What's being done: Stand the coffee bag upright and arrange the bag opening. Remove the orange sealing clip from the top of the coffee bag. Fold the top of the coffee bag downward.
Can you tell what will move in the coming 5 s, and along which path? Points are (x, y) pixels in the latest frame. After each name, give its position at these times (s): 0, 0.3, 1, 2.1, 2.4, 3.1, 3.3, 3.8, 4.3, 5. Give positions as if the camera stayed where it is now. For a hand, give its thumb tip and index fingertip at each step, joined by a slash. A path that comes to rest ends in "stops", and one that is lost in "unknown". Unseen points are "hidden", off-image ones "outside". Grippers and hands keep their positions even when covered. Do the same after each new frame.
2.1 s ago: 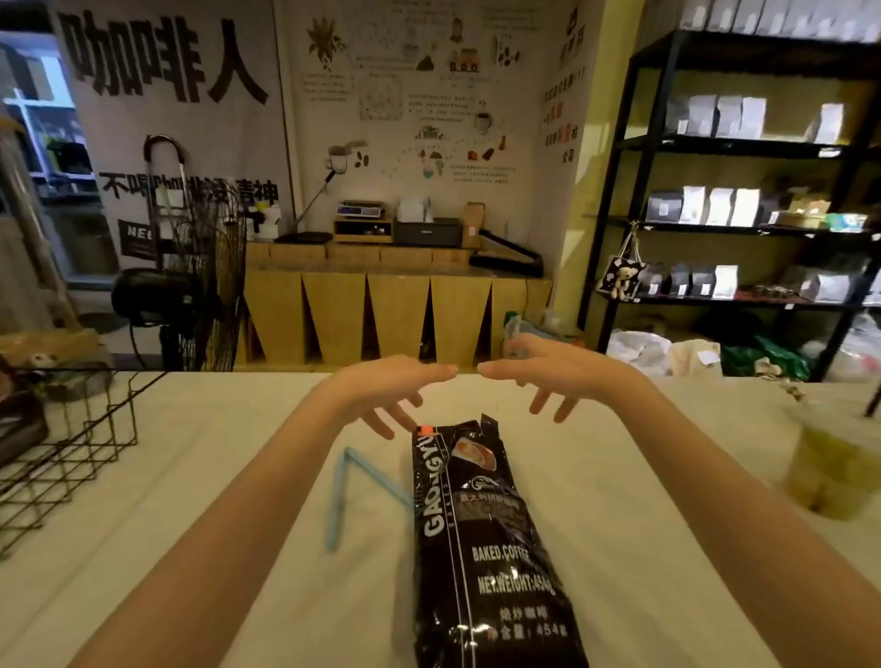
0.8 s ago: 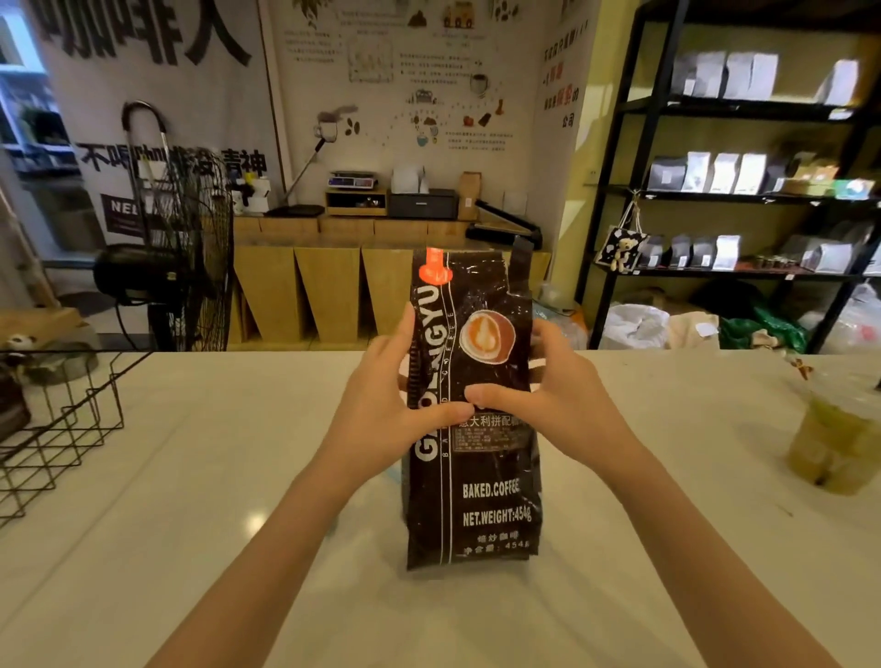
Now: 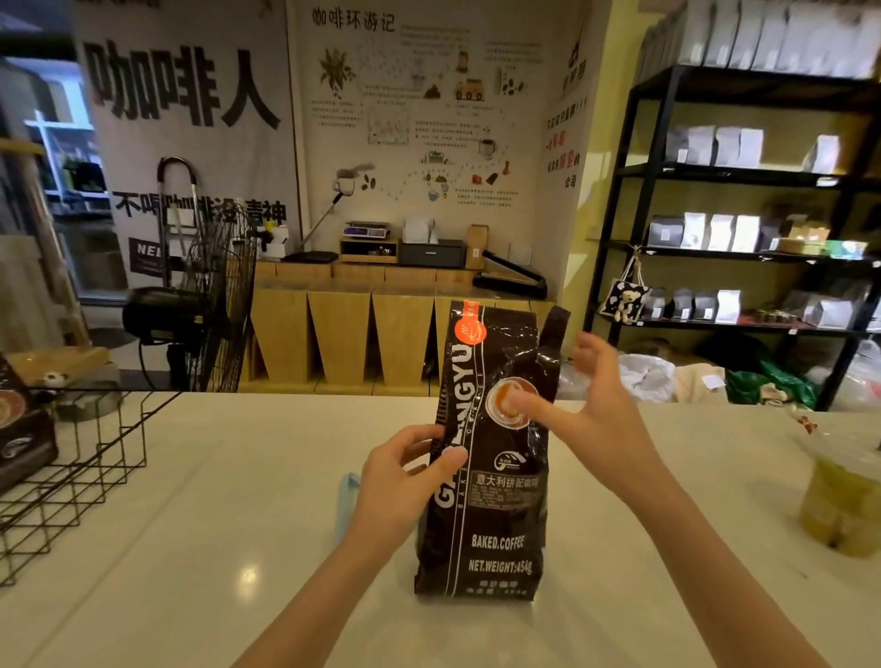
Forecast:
dark brown coffee bag: (490, 457) (486, 457) (485, 467) (485, 467) (487, 467) (492, 474) (489, 476) (490, 476) (483, 473) (492, 475)
left hand: (463, 448)/(456, 429) (462, 450)/(452, 427) (456, 435)/(453, 427) (463, 438)/(458, 435) (465, 429)/(464, 426) (474, 419)/(457, 415) (478, 416)/(460, 407) (461, 409)/(465, 414) (473, 397)/(472, 383) (506, 399)/(491, 366)
right hand: (507, 394)/(565, 329) (446, 364)/(422, 343) (437, 379)/(438, 371) (394, 376)/(437, 370) (394, 361)/(462, 369) (403, 339)/(458, 354) (400, 346)/(450, 358) (405, 350)/(457, 359) (501, 394)/(530, 366) (481, 448)/(488, 410)

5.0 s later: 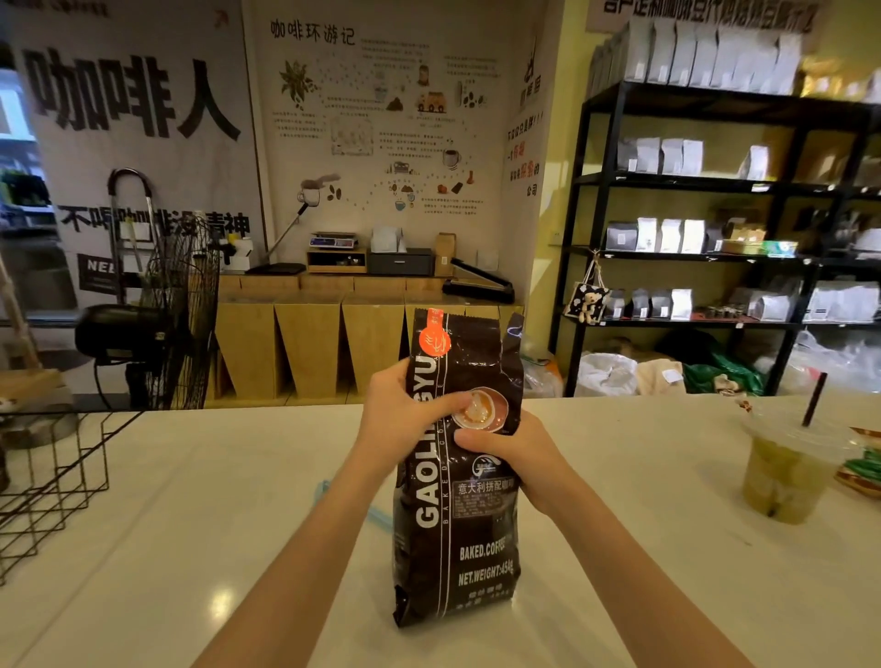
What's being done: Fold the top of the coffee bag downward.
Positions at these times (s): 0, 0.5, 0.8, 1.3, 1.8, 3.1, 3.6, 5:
dark brown coffee bag: (461, 468) (451, 469) (454, 473) (451, 468) (448, 471) (437, 473) stops
left hand: (472, 397)/(456, 366) (451, 349)/(441, 334) (453, 345)/(443, 342) (432, 314)/(430, 333) (516, 322)/(483, 305) (472, 286)/(467, 320) (494, 280)/(466, 323) (516, 296)/(484, 337)
right hand: (451, 445)/(456, 410) (437, 440)/(445, 410) (438, 438)/(449, 410) (435, 440)/(446, 411) (434, 437)/(448, 409) (481, 440)/(467, 445) (469, 431)/(450, 424) (479, 387)/(456, 398)

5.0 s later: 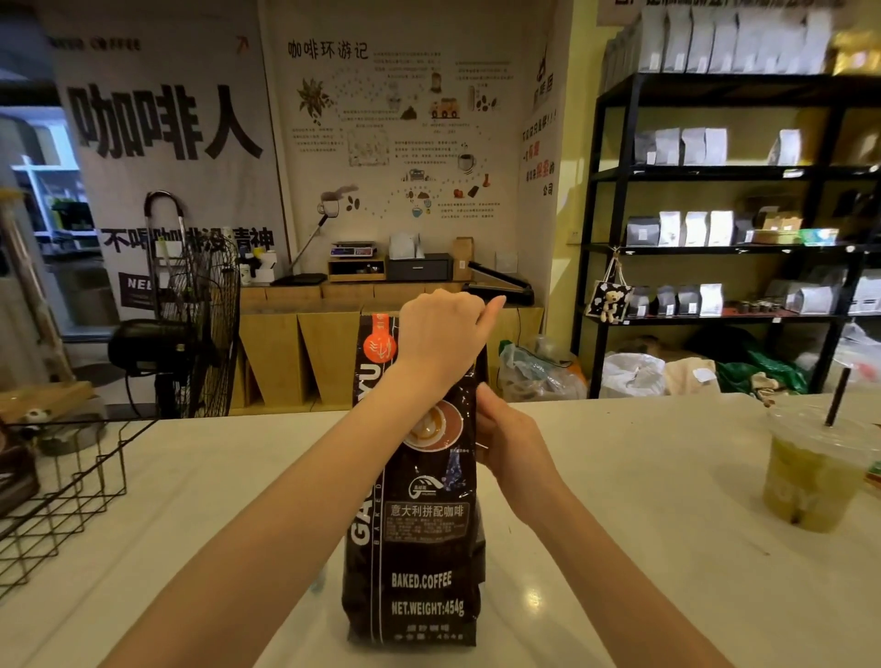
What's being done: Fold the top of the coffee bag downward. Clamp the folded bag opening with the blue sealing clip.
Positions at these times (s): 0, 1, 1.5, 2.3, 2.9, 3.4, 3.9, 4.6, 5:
dark brown coffee bag: (417, 482) (423, 494) (422, 493) (424, 507) stops
light blue sealing clip: (313, 522) (313, 522) (313, 522) (313, 522) (313, 522) (313, 522) (313, 522) (335, 501) (325, 416)
left hand: (499, 297)/(467, 339) (373, 398)/(362, 366) (388, 391)/(392, 365) (403, 396)/(403, 396) (393, 392)/(405, 398) (394, 390)/(405, 392) (326, 466)/(330, 463) (335, 506)/(342, 489) (312, 415)/(316, 406)
right hand: (463, 391)/(440, 401) (453, 399)/(465, 344) (451, 401)/(454, 344) (450, 394)/(447, 386) (452, 391)/(443, 391) (454, 391)/(445, 391) (449, 388)/(440, 390) (453, 389)/(444, 392) (458, 392)/(451, 393)

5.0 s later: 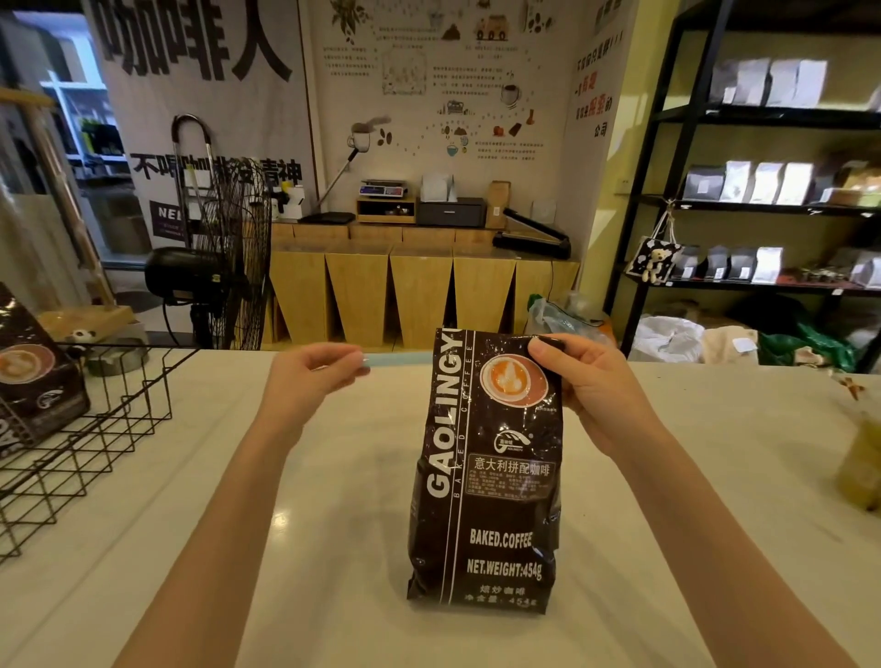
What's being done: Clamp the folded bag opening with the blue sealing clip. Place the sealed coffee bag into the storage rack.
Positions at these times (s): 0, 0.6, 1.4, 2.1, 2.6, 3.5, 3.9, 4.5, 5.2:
light blue sealing clip: (405, 359) (464, 331) (536, 364) (526, 353) (521, 354) (564, 345) (571, 347) (546, 359) (527, 344)
left hand: (361, 356)/(365, 346) (378, 335)/(390, 322) (445, 346)/(451, 326) (440, 345)/(448, 332) (434, 346)/(448, 334) (534, 358)/(533, 334) (530, 356)/(527, 337) (484, 393)/(415, 347) (466, 425)/(450, 399)
right hand: (526, 343)/(518, 344) (528, 342)/(519, 338) (533, 346)/(519, 347) (538, 358)/(535, 339) (532, 357)/(539, 353) (551, 357)/(534, 339) (548, 354)/(533, 343) (565, 361)/(539, 350) (489, 436)/(481, 415)

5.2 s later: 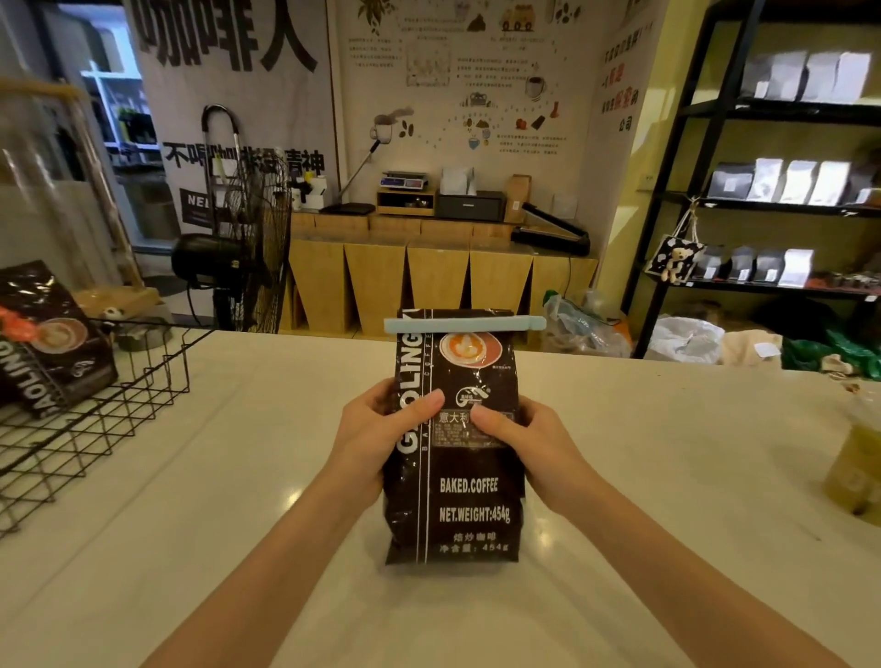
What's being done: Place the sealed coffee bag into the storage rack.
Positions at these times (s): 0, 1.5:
dark brown coffee bag: (454, 435) outside
light blue sealing clip: (464, 324) outside
left hand: (445, 405)/(436, 382) outside
right hand: (467, 417)/(465, 399) outside

